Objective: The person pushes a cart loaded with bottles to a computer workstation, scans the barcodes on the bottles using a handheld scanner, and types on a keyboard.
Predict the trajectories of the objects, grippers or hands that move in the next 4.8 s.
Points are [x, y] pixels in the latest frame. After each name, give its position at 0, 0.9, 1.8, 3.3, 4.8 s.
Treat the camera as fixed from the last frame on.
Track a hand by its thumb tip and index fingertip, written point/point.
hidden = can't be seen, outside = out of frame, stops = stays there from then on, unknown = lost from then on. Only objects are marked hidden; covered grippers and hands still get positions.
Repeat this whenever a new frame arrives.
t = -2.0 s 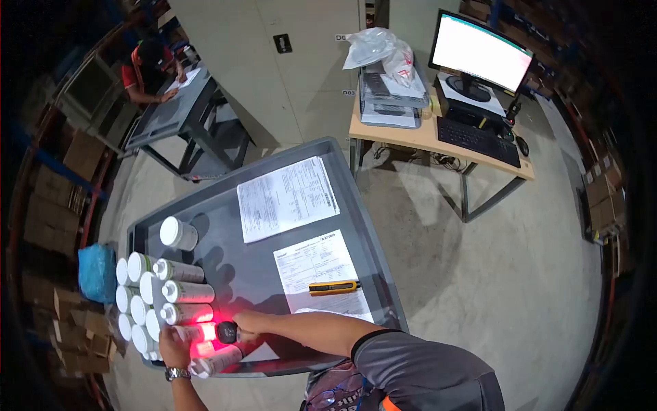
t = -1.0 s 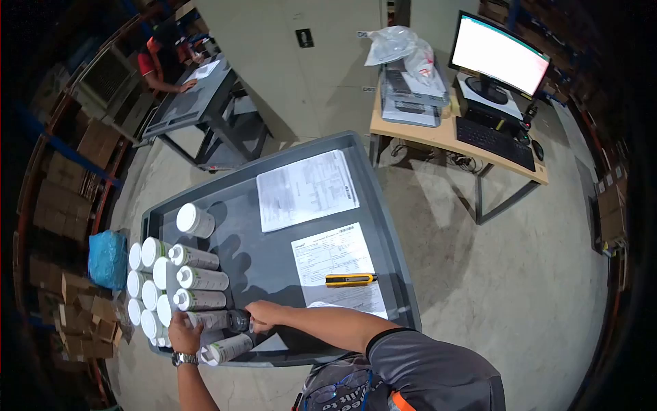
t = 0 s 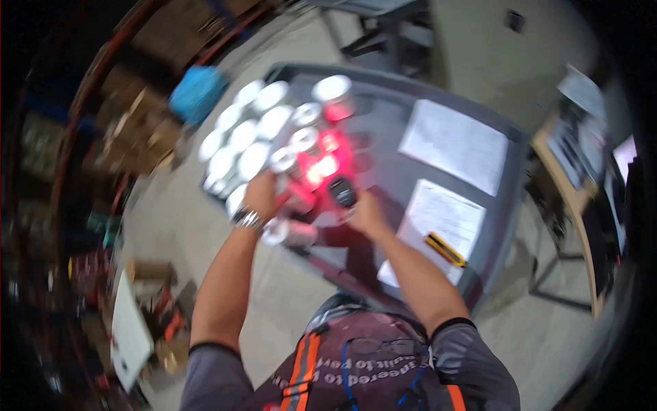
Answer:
black handheld barcode scanner: [343, 192] [356, 173] [349, 155] [368, 116] [255, 211]
clear pen: [355, 217] [363, 193] [357, 174] [382, 133] [246, 261]
tall white bottle: [296, 195] [295, 191] [293, 188] [289, 190] [279, 184]
large white canister: [255, 161] [255, 161] [255, 161] [255, 161] [224, 148]
left hand: [288, 195]/[274, 179] [287, 191]/[276, 174] [284, 191]/[275, 174] [282, 192]/[273, 176] [208, 159]/[205, 115]
right hand: [344, 214]/[350, 199] [360, 189]/[365, 178] [355, 169]/[358, 157] [367, 134]/[373, 124] [241, 224]/[263, 216]

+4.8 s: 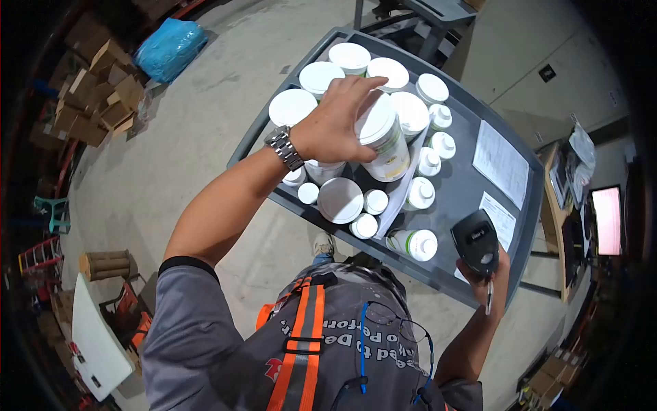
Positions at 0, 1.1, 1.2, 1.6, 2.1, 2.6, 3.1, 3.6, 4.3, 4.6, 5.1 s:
black handheld barcode scanner: [476, 241] [423, 225] [428, 225] [466, 263] [410, 300] [398, 294] [393, 287] [397, 296] [417, 309] [427, 289] [401, 245]
clear pen: [489, 296] [436, 265] [441, 265] [486, 310] [429, 337] [410, 322] [402, 312] [406, 320] [431, 342] [444, 326] [419, 275]
large white canister: [382, 137] [379, 138] [380, 140] [384, 149] [376, 154] stops
small white bottle: [363, 226] [363, 226] [363, 226] [363, 226] [370, 230] [353, 237] [353, 239] [370, 229] [366, 224] stops
small white bottle: [376, 201] [376, 201] [376, 201] [376, 201] [376, 201] [376, 201] [376, 201] [376, 201] [384, 200] [347, 208] [345, 210]
left hand: [367, 149]/[387, 81] [386, 142]/[372, 76] [390, 147]/[381, 83] [382, 171]/[394, 151] [350, 242]/[368, 228] [337, 256]/[345, 236] [332, 262]/[370, 238] [370, 238]/[360, 231] [366, 208]/[363, 190] [332, 230]/[335, 199] [326, 237]/[357, 200]
right hand: [461, 258]/[471, 244] [436, 249]/[439, 229] [440, 249]/[443, 228] [458, 287]/[472, 259] [410, 322]/[418, 302] [397, 313]/[404, 295] [395, 310]/[403, 292] [397, 317]/[405, 302] [411, 332]/[423, 307] [419, 315]/[430, 293] [413, 272]/[421, 253]

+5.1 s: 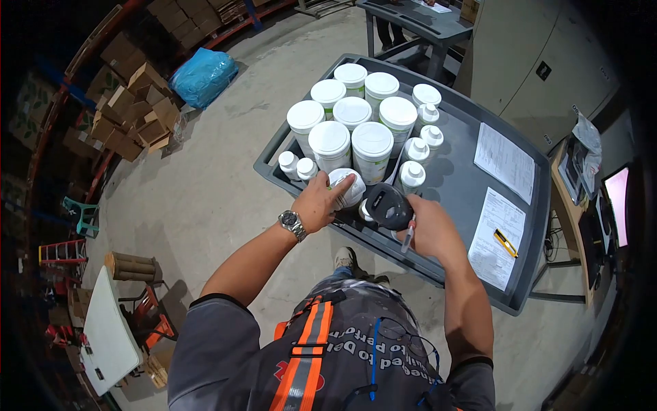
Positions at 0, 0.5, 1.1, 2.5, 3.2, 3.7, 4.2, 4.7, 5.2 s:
black handheld barcode scanner: [389, 208] [392, 213] [451, 215] [436, 131] [441, 118] [461, 128] [431, 95] [418, 85] [429, 101]
clear pen: [409, 236] [411, 242] [472, 258] [454, 162] [464, 136] [480, 157] [446, 123] [413, 107] [444, 129]
small white bottle: [344, 187] [347, 188] [384, 189] [376, 187] stops
large white canister: [397, 117] [397, 117] [397, 117] [392, 95] [391, 98] [388, 115] stops
large white canister: [381, 89] [381, 89] [381, 89] [381, 89] [381, 89] [386, 94] [394, 48] [393, 67] [392, 90]
large white canister: [351, 78] [351, 78] [351, 78] [351, 78] [351, 78] [351, 78] [351, 78] [351, 78] [356, 91]
left hand: [330, 213]/[353, 177] [329, 203]/[356, 177] [378, 186]/[380, 184] [361, 82]/[380, 86] [369, 84]/[387, 85] [389, 103]/[395, 81] [393, 35]/[392, 23] [398, 54]/[399, 43] [371, 90]/[376, 78]
right hand: [402, 233]/[409, 216] [409, 239]/[415, 221] [448, 244]/[453, 221] [436, 153]/[443, 137] [447, 139]/[451, 129] [455, 149]/[459, 134] [428, 114]/[436, 102] [421, 107]/[429, 103] [426, 117]/[429, 106]

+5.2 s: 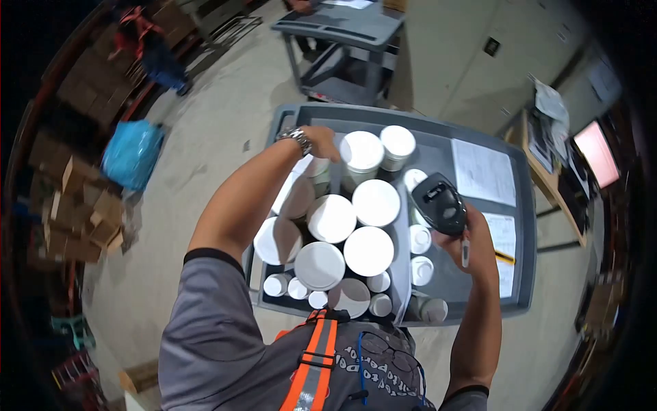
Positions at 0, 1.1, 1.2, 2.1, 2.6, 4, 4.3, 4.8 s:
black handheld barcode scanner: [439, 204] [379, 190] [383, 196] [319, 258] [311, 261] [409, 282] [387, 281] [418, 296]
clear pen: [465, 250] [407, 226] [414, 236] [346, 297] [329, 302] [426, 320] [406, 319] [438, 336]
large white canister: [316, 170] [309, 148] [316, 157] [312, 152] stops
large white canister: [295, 196] [295, 196] [295, 196] [263, 174] [269, 174] [299, 221] stops
left hand: [335, 163]/[331, 135] [320, 149]/[315, 111] [327, 167]/[317, 123] [269, 114]/[241, 136] [273, 124]/[244, 149] [313, 218]/[339, 157] [308, 195]/[315, 144] [331, 236]/[334, 196]
right hand: [441, 233]/[440, 211] [388, 219]/[385, 197] [391, 227]/[390, 205] [338, 283]/[341, 264] [331, 285]/[335, 264] [417, 308]/[426, 290] [402, 305]/[408, 287] [426, 320]/[431, 298]

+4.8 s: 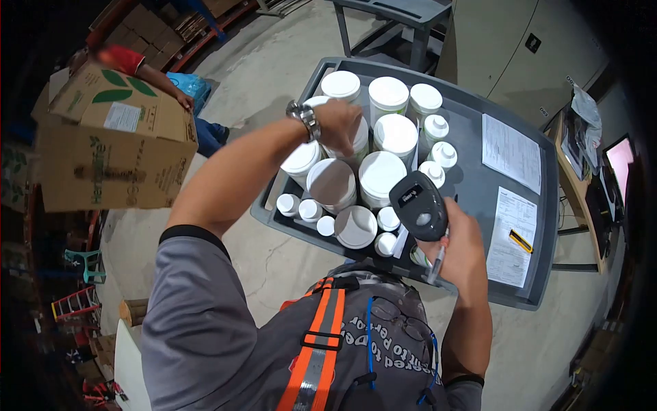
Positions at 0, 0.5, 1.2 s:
black handheld barcode scanner: [419, 207] [399, 275] [379, 242]
clear pen: [437, 262] [416, 318] [389, 278]
large white canister: [332, 184] [339, 179] [330, 170]
left hand: [346, 148]/[354, 117] [335, 192]/[341, 139] [318, 175]/[335, 118]
right hand: [425, 237]/[433, 212] [411, 299]/[420, 281] [397, 268]/[405, 254]

